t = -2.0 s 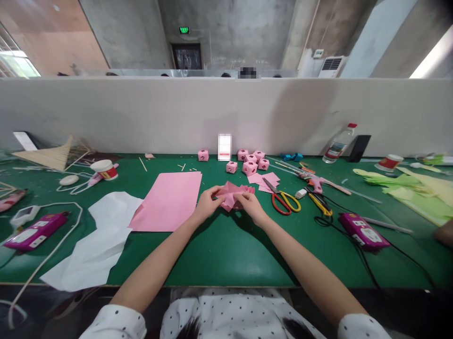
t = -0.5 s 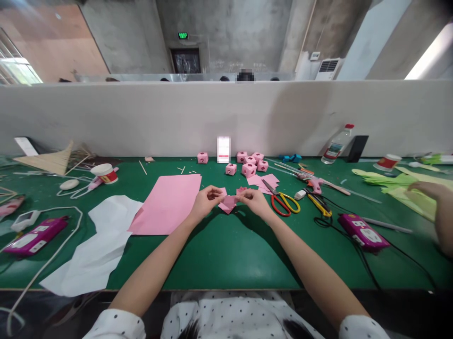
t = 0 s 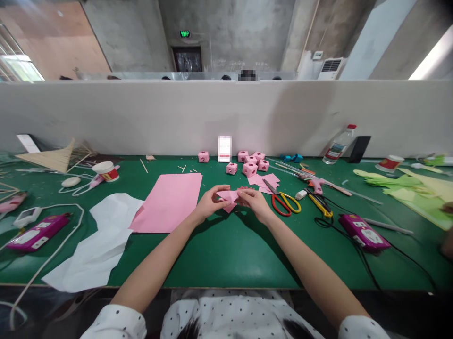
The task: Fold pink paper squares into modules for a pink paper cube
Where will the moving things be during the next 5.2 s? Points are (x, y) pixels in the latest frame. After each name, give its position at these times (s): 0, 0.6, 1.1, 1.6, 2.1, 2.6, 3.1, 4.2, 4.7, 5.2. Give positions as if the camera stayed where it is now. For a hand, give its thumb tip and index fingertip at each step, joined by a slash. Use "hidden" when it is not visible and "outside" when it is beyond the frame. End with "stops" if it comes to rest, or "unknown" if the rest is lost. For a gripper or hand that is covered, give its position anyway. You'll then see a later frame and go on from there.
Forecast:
left hand: (231, 202)/(229, 188) (226, 194)/(221, 203) (227, 192)/(229, 197) (225, 191)/(226, 194) (226, 192)/(226, 193) (228, 196)/(227, 197) (229, 197)/(227, 196) (230, 205)/(227, 191) (228, 197)/(222, 190) (230, 205)/(227, 190)
right hand: (238, 191)/(235, 193) (231, 198)/(232, 193) (237, 190)/(236, 196) (236, 190)/(235, 191) (239, 187)/(236, 192) (234, 194)/(234, 197) (230, 199)/(232, 202) (231, 200)/(233, 203) (230, 194)/(232, 200) (231, 200)/(232, 199)

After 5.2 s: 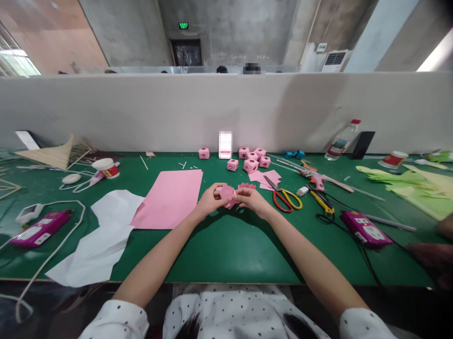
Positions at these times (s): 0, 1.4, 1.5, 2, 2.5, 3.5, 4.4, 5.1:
pink paper square being folded: (226, 193) (224, 194) (224, 193) (226, 192) (228, 194) (226, 190) (216, 181) (217, 184)
small pink paper square: hidden hidden hidden hidden hidden hidden (230, 198) (237, 184)
left hand: (231, 201)/(228, 187) (228, 203)/(228, 187) (228, 202)/(228, 186) (231, 195)/(226, 186) (235, 198)/(228, 187) (232, 191)/(226, 188) (219, 183)/(214, 181) (221, 186)/(216, 182)
right hand: (232, 197)/(233, 195) (232, 199)/(232, 199) (231, 200)/(232, 201) (230, 192)/(231, 196) (237, 186)/(237, 197) (237, 188)/(236, 199) (234, 191)/(237, 193) (242, 187)/(243, 188)

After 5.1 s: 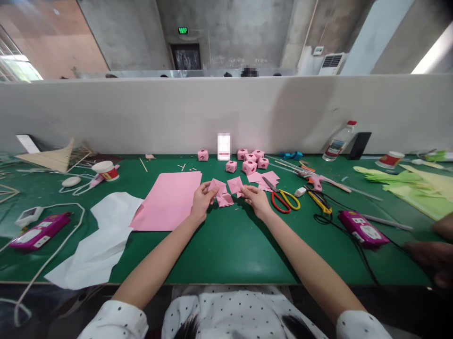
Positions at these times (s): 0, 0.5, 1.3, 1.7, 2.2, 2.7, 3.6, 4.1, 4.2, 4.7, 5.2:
pink paper square being folded: (215, 186) (224, 192) (228, 194) (227, 193) (226, 191) (227, 191) (227, 192) (228, 188) (228, 191) (229, 191) (227, 195)
left hand: (219, 187)/(214, 184) (227, 192)/(225, 191) (228, 191)/(229, 192) (224, 188)/(226, 191) (226, 189)/(227, 195) (226, 192)/(225, 189) (224, 189)/(223, 190) (225, 189)/(223, 188) (226, 192)/(224, 193) (227, 193)/(227, 190) (223, 191)/(225, 190)
right hand: (241, 188)/(242, 189) (233, 191)/(232, 185) (235, 187)/(235, 192) (233, 191)/(234, 188) (228, 195)/(228, 188) (229, 193)/(229, 191) (230, 191)/(231, 186) (235, 190)/(239, 183) (234, 191)/(239, 183) (233, 192)/(236, 189) (233, 190)/(230, 189)

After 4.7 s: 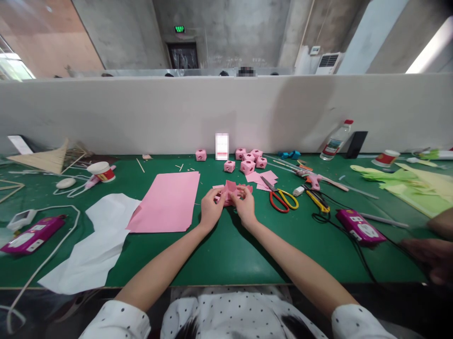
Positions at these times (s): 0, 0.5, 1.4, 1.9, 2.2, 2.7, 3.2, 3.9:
right hand: (231, 192)/(234, 189) (231, 190)/(228, 189) (228, 193)/(226, 193) (231, 190)/(226, 194) (227, 200)/(226, 197) (226, 197)/(225, 197) (230, 196)/(231, 197) (226, 202)/(224, 192)

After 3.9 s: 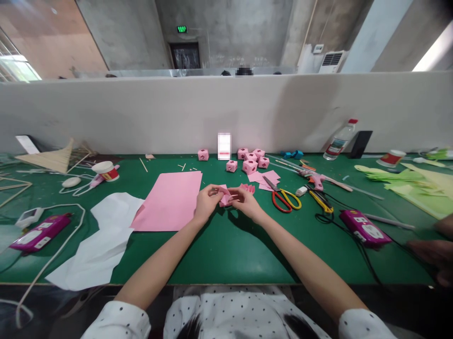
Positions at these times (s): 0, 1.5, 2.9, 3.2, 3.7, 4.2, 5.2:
left hand: (224, 194)/(224, 190) (228, 195)/(228, 199) (223, 189)/(222, 191) (223, 190)/(223, 190) (220, 194)/(225, 190) (223, 194)/(227, 191) (224, 194)/(225, 194)
right hand: (228, 201)/(226, 192) (231, 197)/(230, 198) (251, 182)/(249, 181) (243, 190)/(247, 184) (248, 190)/(245, 186) (247, 188)/(247, 184) (248, 182)/(245, 180)

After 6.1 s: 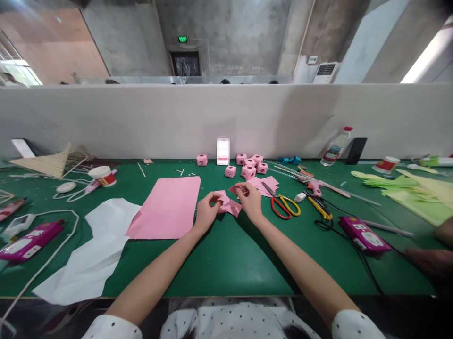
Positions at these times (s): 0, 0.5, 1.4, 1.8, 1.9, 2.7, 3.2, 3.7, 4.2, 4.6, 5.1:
single folded pink paper module: (236, 189) (228, 199) (224, 203) (222, 196) stops
left hand: (222, 200)/(223, 199) (217, 199)/(219, 195) (216, 200)/(216, 204) (217, 192)/(217, 194) (218, 192)/(218, 193) (221, 193)/(220, 193) (221, 194)/(219, 195) (222, 195)/(218, 194) (224, 198)/(219, 195) (226, 201)/(221, 196) (221, 195)/(220, 198)
right hand: (238, 189)/(235, 188) (225, 201)/(222, 192) (219, 207)/(219, 201) (223, 195)/(223, 196) (223, 194)/(223, 196) (227, 194)/(224, 189) (223, 199)/(223, 190) (227, 194)/(227, 189) stops

